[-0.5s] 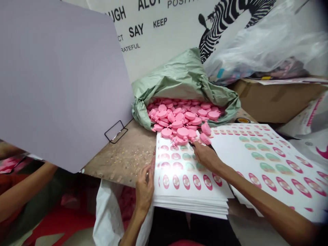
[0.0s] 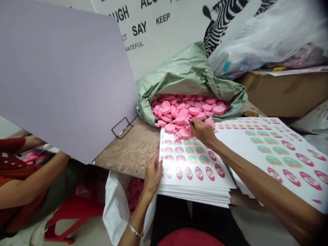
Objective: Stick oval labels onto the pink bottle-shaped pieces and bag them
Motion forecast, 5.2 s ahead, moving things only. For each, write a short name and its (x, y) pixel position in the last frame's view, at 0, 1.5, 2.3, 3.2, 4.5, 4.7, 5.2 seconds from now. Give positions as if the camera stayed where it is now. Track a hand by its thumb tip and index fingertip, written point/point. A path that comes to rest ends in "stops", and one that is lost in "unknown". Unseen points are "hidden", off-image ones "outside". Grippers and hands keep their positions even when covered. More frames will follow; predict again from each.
black tweezers: (192, 124) hidden (185, 138) (191, 148) (186, 141) (192, 136) (193, 140)
pink bottle-shaped piece: hidden (165, 153) (170, 142) (171, 143) (171, 141) (169, 140) (175, 141)
left hand: (162, 162)/(161, 155) (167, 150)/(166, 150) (172, 139)/(172, 141) (173, 139)/(172, 141) (172, 137)/(173, 139) (169, 136)/(171, 138) (166, 135)/(175, 136)
right hand: (192, 125)/(192, 126) (183, 127)/(183, 133) (188, 137)/(187, 138) (195, 149)/(191, 149) (181, 141)/(185, 142) (183, 135)/(188, 138) (181, 138)/(180, 138)

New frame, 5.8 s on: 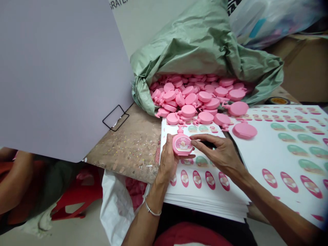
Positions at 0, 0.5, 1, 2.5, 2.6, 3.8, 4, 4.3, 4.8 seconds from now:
black tweezers: (206, 143) (206, 143) (206, 142) hidden hidden (197, 146) (197, 146) (198, 148) (205, 147)
pink bottle-shaped piece: (182, 144) (182, 144) (182, 143) (148, 133) stops
pink bottle-shaped piece: (206, 118) (206, 118) (206, 118) (203, 123) (196, 134) (171, 144) (171, 145) (168, 144) (180, 148)
pink oval label: (183, 144) (182, 144) (183, 143) (148, 133) stops
pink oval label: (186, 141) (186, 141) (186, 141) (186, 141) (186, 141) (186, 141) (186, 143) (185, 146) (183, 149)
left hand: (171, 134)/(183, 136) (169, 134)/(182, 135) (169, 133)/(184, 134) (181, 131)/(179, 127) (188, 132)/(188, 127) (174, 139)/(171, 137) (174, 139)/(171, 137) (171, 139)/(168, 136) (168, 139)/(178, 137)
right hand: (191, 142)/(190, 140) (191, 142)/(190, 140) (192, 141)/(191, 139) (199, 122)/(198, 124) (197, 126)/(193, 133) (194, 145)/(195, 148) (192, 147)/(194, 148) (192, 148)/(196, 148) (190, 146)/(186, 143)

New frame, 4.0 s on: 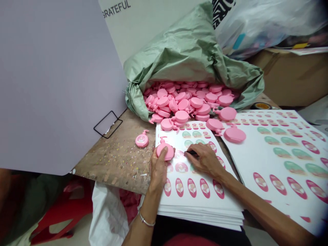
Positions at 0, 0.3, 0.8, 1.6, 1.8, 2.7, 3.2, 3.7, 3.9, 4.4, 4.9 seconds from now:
black tweezers: (192, 152) (192, 154) (198, 154) (195, 154) (195, 154) (196, 154) (191, 151) (225, 137) (245, 131) (195, 162) (176, 140)
pink bottle-shaped piece: (165, 152) (163, 151) (174, 155) (174, 157) (174, 157) (175, 156) (173, 156) (145, 151) (137, 150) (133, 153) (133, 153)
pink bottle-shaped piece: (235, 135) (235, 135) (235, 135) (235, 135) (235, 135) (235, 135) (235, 135) (235, 135) (235, 134) (180, 154) (157, 146)
pink oval label: (180, 154) (179, 156) (176, 157) (174, 158) (174, 158) (175, 157) (172, 156) (145, 151) (137, 149) (133, 152) (133, 152)
left hand: (168, 146)/(165, 144) (165, 146)/(162, 143) (162, 147)/(173, 144) (161, 148)/(173, 145) (161, 148)/(174, 146) (161, 147)/(172, 143) (175, 153)/(171, 145) unknown
right hand: (186, 153)/(189, 154) (186, 154)/(190, 154) (184, 154)/(180, 150) (184, 155)/(181, 152) (184, 155)/(181, 152) (184, 154)/(180, 150) (184, 152)/(186, 142) (214, 136)/(220, 130) (231, 133)/(248, 129) (185, 166)/(184, 154) (174, 139)/(175, 140)

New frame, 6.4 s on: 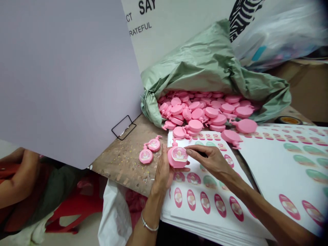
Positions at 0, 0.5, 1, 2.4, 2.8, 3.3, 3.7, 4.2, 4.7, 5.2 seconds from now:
black tweezers: (201, 153) (201, 154) (200, 154) hidden hidden (188, 152) (189, 159) (191, 161) (189, 157) (189, 159)
pink bottle-shaped piece: (177, 156) (179, 157) (178, 156) (142, 141) (139, 139) stops
pink bottle-shaped piece: (195, 125) (195, 125) (195, 125) (195, 123) (180, 163) (184, 182) (171, 150) (175, 148) stops
pink oval label: (179, 154) (180, 157) (178, 156) (142, 141) (139, 138) stops
left hand: (165, 143)/(179, 146) (167, 143)/(178, 144) (165, 143)/(174, 140) (144, 136)/(139, 134) (180, 148)/(184, 145) (181, 172)/(182, 164) (176, 147)/(174, 143) (179, 143)/(179, 143) stops
right hand: (187, 151)/(183, 151) (186, 153)/(186, 152) (186, 154)/(185, 151) (192, 130)/(194, 121) (181, 149)/(185, 158) (181, 153)/(184, 149) (187, 158)/(188, 160) (185, 160)/(188, 163) (187, 157)/(189, 158) (186, 158)/(187, 161)

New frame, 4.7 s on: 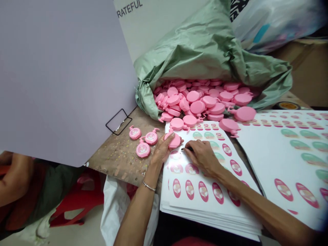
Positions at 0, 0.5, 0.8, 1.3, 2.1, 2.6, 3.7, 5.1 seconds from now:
black tweezers: (188, 149) (187, 151) (186, 150) (186, 152) (187, 151) (206, 141) (202, 148) (199, 134)
pink bottle-shaped piece: (173, 141) (173, 140) (173, 140) (173, 140) (173, 139) (174, 140) (182, 151) (186, 154)
pink oval label: (175, 156) (175, 156) (175, 156) (175, 156) (176, 156) (186, 142) (183, 151) (186, 154)
left hand: (176, 133)/(177, 135) (176, 134)/(177, 135) (176, 133)/(177, 135) (176, 133)/(177, 135) (176, 134)/(177, 135) (171, 130)/(177, 133) (169, 134)/(184, 138) (199, 163)/(192, 149)
right hand: (186, 149)/(187, 150) (185, 150)/(185, 153) (184, 150)/(185, 153) (184, 150)/(184, 154) (180, 152)/(185, 153) (192, 142)/(191, 139) (192, 148)/(190, 146) (183, 147)/(192, 126)

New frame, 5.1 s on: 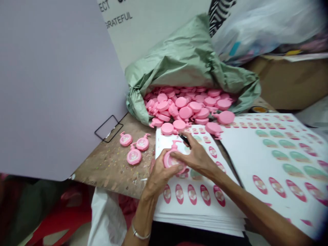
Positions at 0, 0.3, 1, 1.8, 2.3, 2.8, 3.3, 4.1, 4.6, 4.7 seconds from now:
black tweezers: (185, 139) (188, 146) (198, 166) (196, 171) (194, 170) (193, 172) (196, 173) (192, 168) stops
pink bottle-shaped piece: (174, 159) (138, 150) (138, 137) stops
pink bottle-shaped piece: (213, 128) (215, 127) (184, 195) (173, 161) stops
pink oval label: (174, 159) (138, 150) hidden hidden hidden hidden hidden hidden hidden hidden
left hand: (185, 167)/(180, 154) (138, 143)/(139, 145) (191, 183)/(195, 184) (178, 156)/(174, 152) (176, 155)/(173, 149) (175, 154)/(172, 148) (175, 154)/(173, 149) (175, 155)/(173, 152) stops
right hand: (171, 153)/(179, 131) (214, 128)/(220, 125) (195, 179)/(188, 168) (192, 169)/(194, 173) (187, 171)/(192, 171) (189, 170)/(191, 173) (193, 169)/(194, 173) (190, 168)/(191, 170) stops

